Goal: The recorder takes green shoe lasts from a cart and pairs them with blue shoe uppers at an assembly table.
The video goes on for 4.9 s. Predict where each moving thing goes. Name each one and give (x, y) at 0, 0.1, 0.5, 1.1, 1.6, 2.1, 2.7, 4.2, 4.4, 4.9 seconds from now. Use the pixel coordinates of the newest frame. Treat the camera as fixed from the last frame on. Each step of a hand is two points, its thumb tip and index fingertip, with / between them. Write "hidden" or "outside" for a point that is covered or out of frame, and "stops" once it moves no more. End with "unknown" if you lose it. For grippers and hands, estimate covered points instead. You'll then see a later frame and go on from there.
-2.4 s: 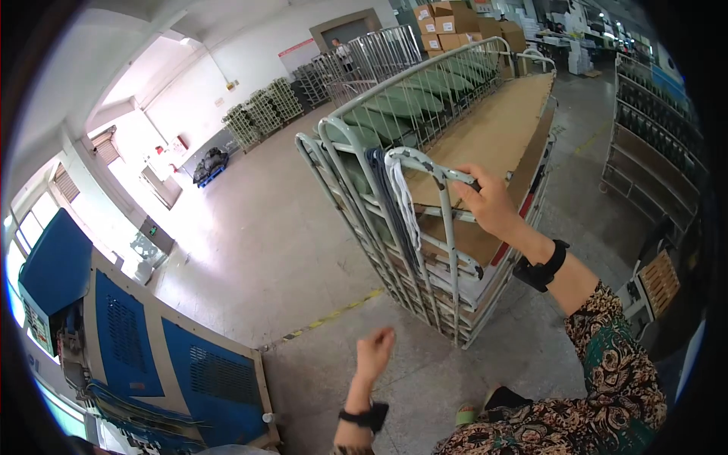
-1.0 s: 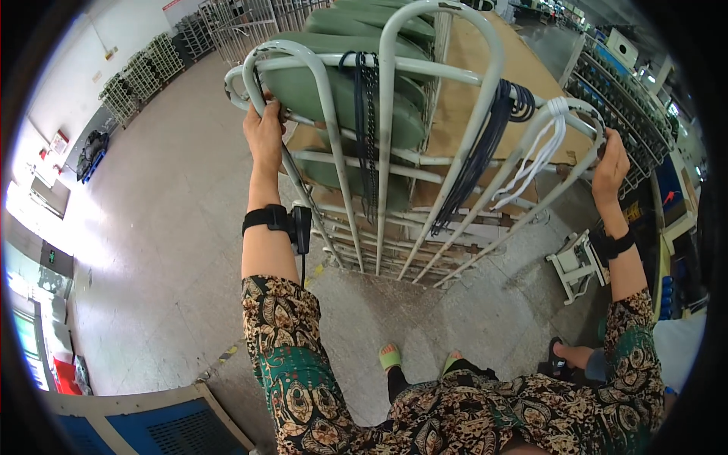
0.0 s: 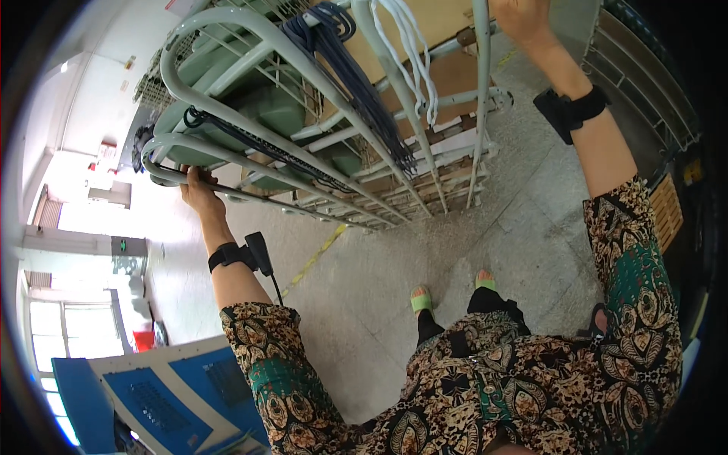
white metal shelf cart: (341, 114) (329, 132) (268, 188) (207, 162) (161, 161) (159, 127) (179, 90) (173, 98) (174, 97) (170, 113)
green shoe last: (222, 97) (222, 97) (222, 97) (222, 97) (222, 97) (222, 97) (222, 97) (168, 89) (167, 89) (156, 98)
left hand: (193, 166)/(190, 157) (191, 168)/(189, 158) (182, 176)/(181, 166) (176, 185)/(169, 176) (172, 225)/(156, 194) (171, 200)/(164, 184) (173, 94)/(176, 93) (167, 121)/(169, 119) (169, 120)/(168, 117) (164, 117)/(166, 110)
right hand: outside outside outside outside (113, 225)/(106, 210) (135, 165)/(132, 167) (158, 115)/(155, 110) (149, 95)/(159, 100) (152, 94)/(162, 97) (186, 99)/(187, 101)

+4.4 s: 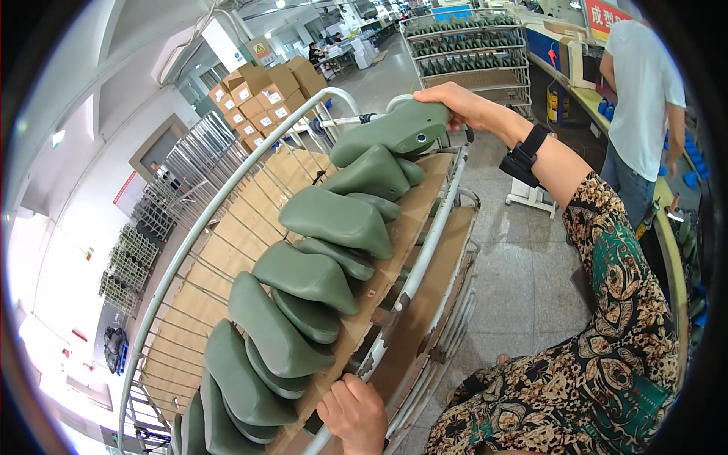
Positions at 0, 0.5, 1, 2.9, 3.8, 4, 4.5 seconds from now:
white metal shelf cart: (321, 296) (407, 239) stops
left hand: (363, 374)/(349, 384) (368, 343)/(333, 352) (364, 316)/(334, 333) (385, 173)/(378, 182) (390, 179)/(380, 177) (375, 185)/(365, 182) (376, 181)/(366, 175)
right hand: (415, 94)/(422, 114) (422, 152)/(427, 147) (499, 359)/(503, 356) (518, 395)/(525, 387) (515, 399)/(519, 403) stops

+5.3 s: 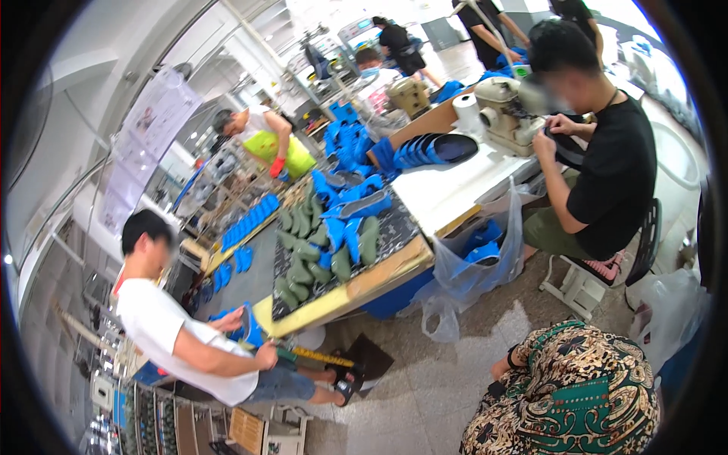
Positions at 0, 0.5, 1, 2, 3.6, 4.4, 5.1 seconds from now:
right hand: (496, 384)/(500, 381) (487, 383)/(494, 381) (483, 403)/(476, 397) (546, 387)/(550, 386) (556, 388)/(560, 386) (520, 344)/(525, 344) (369, 261)/(377, 248)

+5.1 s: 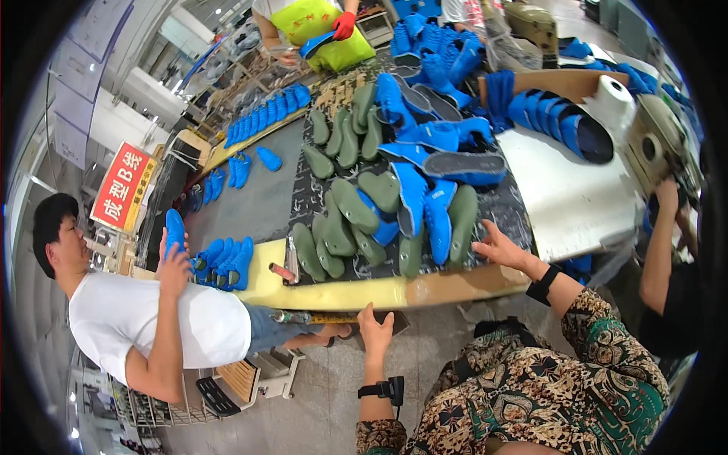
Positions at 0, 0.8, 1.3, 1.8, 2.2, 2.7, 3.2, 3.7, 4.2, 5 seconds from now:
blue shoe upper with grey insole: (174, 233) (174, 233) (174, 233) (174, 233) (174, 233) (174, 233) (174, 233) (174, 233) (174, 233) (405, 225)
left hand: (391, 315)/(370, 304) (344, 267)/(314, 258) (325, 265)/(309, 252) (328, 272)/(307, 263) (339, 251)/(325, 243) (332, 246)/(327, 230) (388, 270)/(380, 255) (408, 232)/(405, 216) (426, 302)/(419, 286) (378, 245)/(409, 247)
right hand: (475, 247)/(483, 224) (444, 243)/(450, 215) (458, 240)/(457, 222) (481, 236)/(477, 244) (477, 234)/(476, 244) (474, 236)/(474, 245) (470, 239)/(469, 247) (461, 232)/(462, 241) (402, 222)/(399, 217) (433, 219)/(434, 209)

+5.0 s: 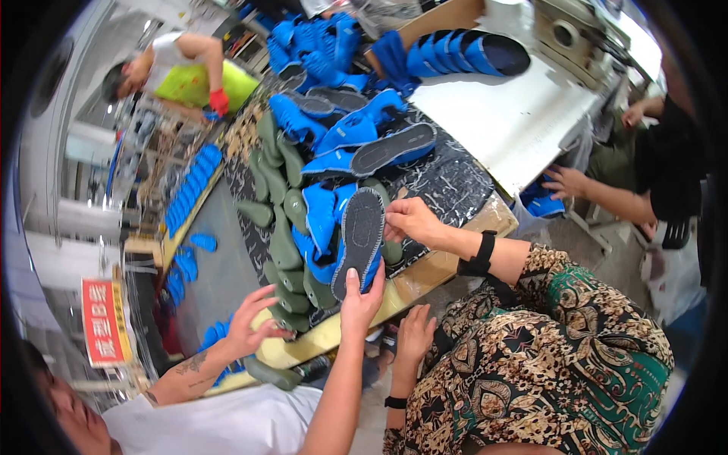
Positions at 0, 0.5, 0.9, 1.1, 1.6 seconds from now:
blue shoe upper with grey insole: (361, 239) (357, 237) (419, 189) (483, 146) (504, 124)
left hand: (347, 276)/(376, 261) (341, 279)/(365, 263) (371, 301)/(376, 290) (439, 304)/(433, 291) (437, 304)/(431, 290)
right hand: (382, 225)/(378, 213) (368, 215)/(371, 226) (432, 161)/(436, 176) (482, 126)/(477, 137) (500, 107)/(501, 101)

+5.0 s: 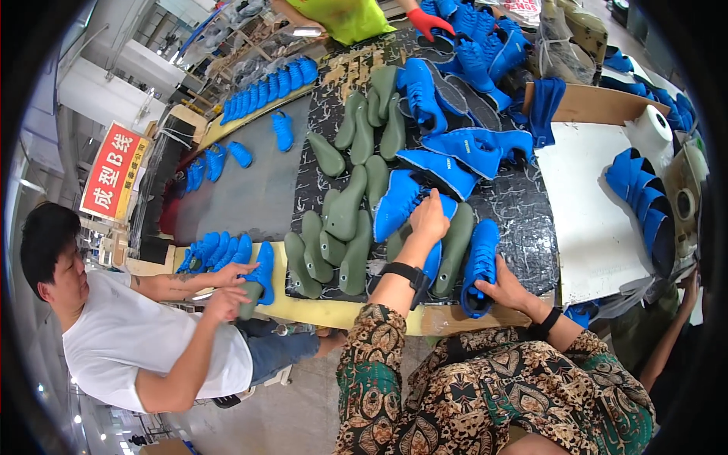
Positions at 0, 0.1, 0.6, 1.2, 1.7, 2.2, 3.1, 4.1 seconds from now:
blue shoe upper with grey insole: (480, 267) (481, 267) (484, 265) (484, 258) (479, 263) (479, 258) (440, 230) (440, 230)
blue laced shoe upper: (438, 233) (438, 233) (351, 166) (355, 197) (353, 186) (346, 195) (354, 207) (354, 207)
blue laced shoe upper: (396, 202) (396, 202) (396, 202) (396, 202) (389, 203) (380, 247) (380, 247) hidden
blue shoe upper with white logo: (439, 171) (439, 171) (439, 171) (439, 171) (439, 171) (439, 171) (434, 163) (394, 239)
left hand: (445, 221)/(430, 192) (444, 224)/(432, 198) (337, 189)/(337, 165) (369, 233)/(369, 226) (366, 205)/(345, 184) (370, 204)/(371, 193) (376, 321)/(363, 308) (385, 275)/(370, 258)
right hand: (477, 284)/(490, 255) (478, 284)/(492, 258) (481, 282)/(498, 250) (481, 280)/(495, 249) (475, 282)/(490, 250) (470, 278)/(485, 250) (453, 196)/(457, 173) (405, 296)/(401, 286)

